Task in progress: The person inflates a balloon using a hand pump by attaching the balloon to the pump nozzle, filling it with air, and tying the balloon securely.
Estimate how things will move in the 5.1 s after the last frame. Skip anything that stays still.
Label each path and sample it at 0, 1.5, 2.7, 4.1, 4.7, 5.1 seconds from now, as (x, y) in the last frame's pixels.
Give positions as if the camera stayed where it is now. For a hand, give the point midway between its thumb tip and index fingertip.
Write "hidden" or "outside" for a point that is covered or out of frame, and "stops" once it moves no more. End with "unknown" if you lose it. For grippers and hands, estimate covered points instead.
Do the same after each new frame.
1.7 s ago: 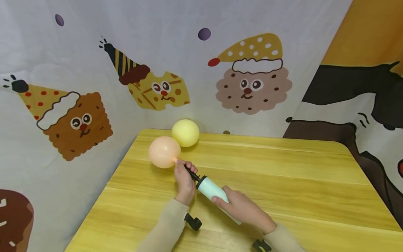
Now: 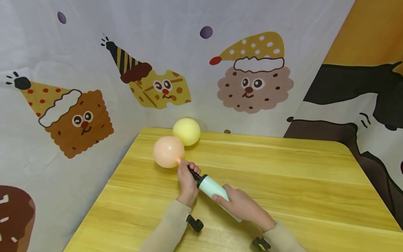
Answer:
peach balloon: (169, 152) (164, 150) (152, 149) (148, 146) (160, 148) (168, 150)
mint green hand pump: (213, 190) (216, 191) (223, 198) (228, 199) (219, 193) (214, 189)
left hand: (186, 162) (183, 159) (168, 157) (167, 153) (177, 157) (187, 159)
right hand: (217, 196) (221, 196) (230, 205) (235, 205) (225, 200) (218, 194)

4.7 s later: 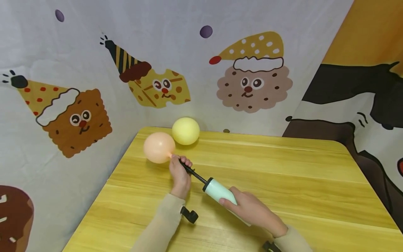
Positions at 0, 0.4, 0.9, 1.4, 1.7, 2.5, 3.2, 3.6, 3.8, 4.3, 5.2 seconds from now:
peach balloon: (159, 148) (167, 150) (153, 143) (154, 146) (163, 147) (156, 145) (157, 148) (165, 149) (166, 149) (165, 152) (153, 145)
mint green hand pump: (219, 193) (213, 188) (218, 190) (223, 194) (218, 190) (216, 189) (215, 192) (210, 187) (210, 187) (212, 188) (234, 184)
left hand: (177, 156) (186, 159) (173, 152) (171, 153) (180, 156) (173, 152) (174, 156) (184, 159) (184, 159) (179, 158) (175, 156)
right hand: (224, 199) (218, 193) (224, 196) (229, 201) (223, 197) (222, 195) (220, 197) (215, 193) (215, 193) (217, 194) (240, 190)

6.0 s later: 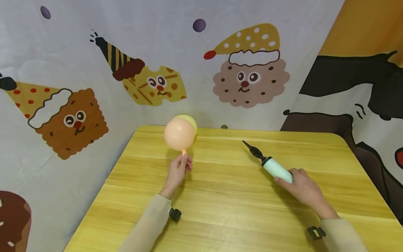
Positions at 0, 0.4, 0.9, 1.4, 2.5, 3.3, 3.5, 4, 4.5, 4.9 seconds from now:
peach balloon: (179, 134) (195, 136) (200, 137) (209, 141) (224, 150) (247, 140) (247, 140) (229, 141) (216, 155) (210, 165)
mint green hand pump: (276, 169) (286, 167) (288, 167) (293, 173) stops
left hand: (190, 159) (197, 163) (202, 164) (210, 167) (229, 178) (232, 180) (235, 182) (233, 183) (233, 171) (228, 176)
right hand: (284, 177) (295, 176) (296, 171) (274, 167) (224, 171) (239, 157) (241, 154) (231, 162) (228, 176) (228, 177)

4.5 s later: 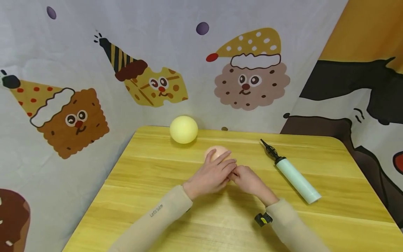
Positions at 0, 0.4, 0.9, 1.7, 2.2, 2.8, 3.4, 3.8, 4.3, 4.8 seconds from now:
peach balloon: (217, 157) (211, 166) (195, 161) (202, 167) (205, 172) (189, 157) (204, 191) (208, 194) (206, 204) (216, 176)
left hand: (233, 173) (229, 177) (213, 168) (224, 172) (229, 183) (211, 168) (220, 169) (221, 168) (227, 182) (216, 151)
right hand: (229, 177) (229, 179) (237, 182) (224, 177) (231, 184) (250, 185) (246, 154) (241, 149) (238, 150) (227, 159)

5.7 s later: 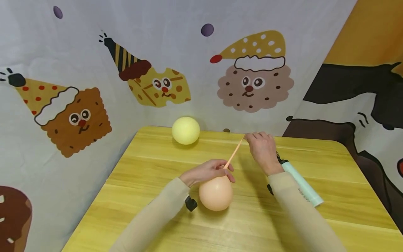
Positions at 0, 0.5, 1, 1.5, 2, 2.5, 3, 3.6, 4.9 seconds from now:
peach balloon: (216, 193) (222, 170) (219, 174) (219, 169) (218, 177) (222, 186) (220, 188) (220, 189) (225, 187)
left hand: (233, 172) (221, 145) (230, 155) (230, 161) (227, 165) (228, 160) (226, 161) (227, 162) (230, 161)
right hand: (247, 138) (234, 162) (234, 166) (232, 169) (230, 167) (228, 160) (226, 163) (228, 164) (235, 165)

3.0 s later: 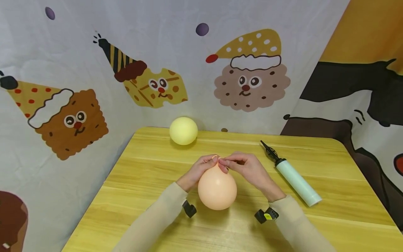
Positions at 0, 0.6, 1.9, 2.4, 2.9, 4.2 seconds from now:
right hand: (223, 163) (225, 164) (232, 165) (233, 161) (231, 163) (234, 167)

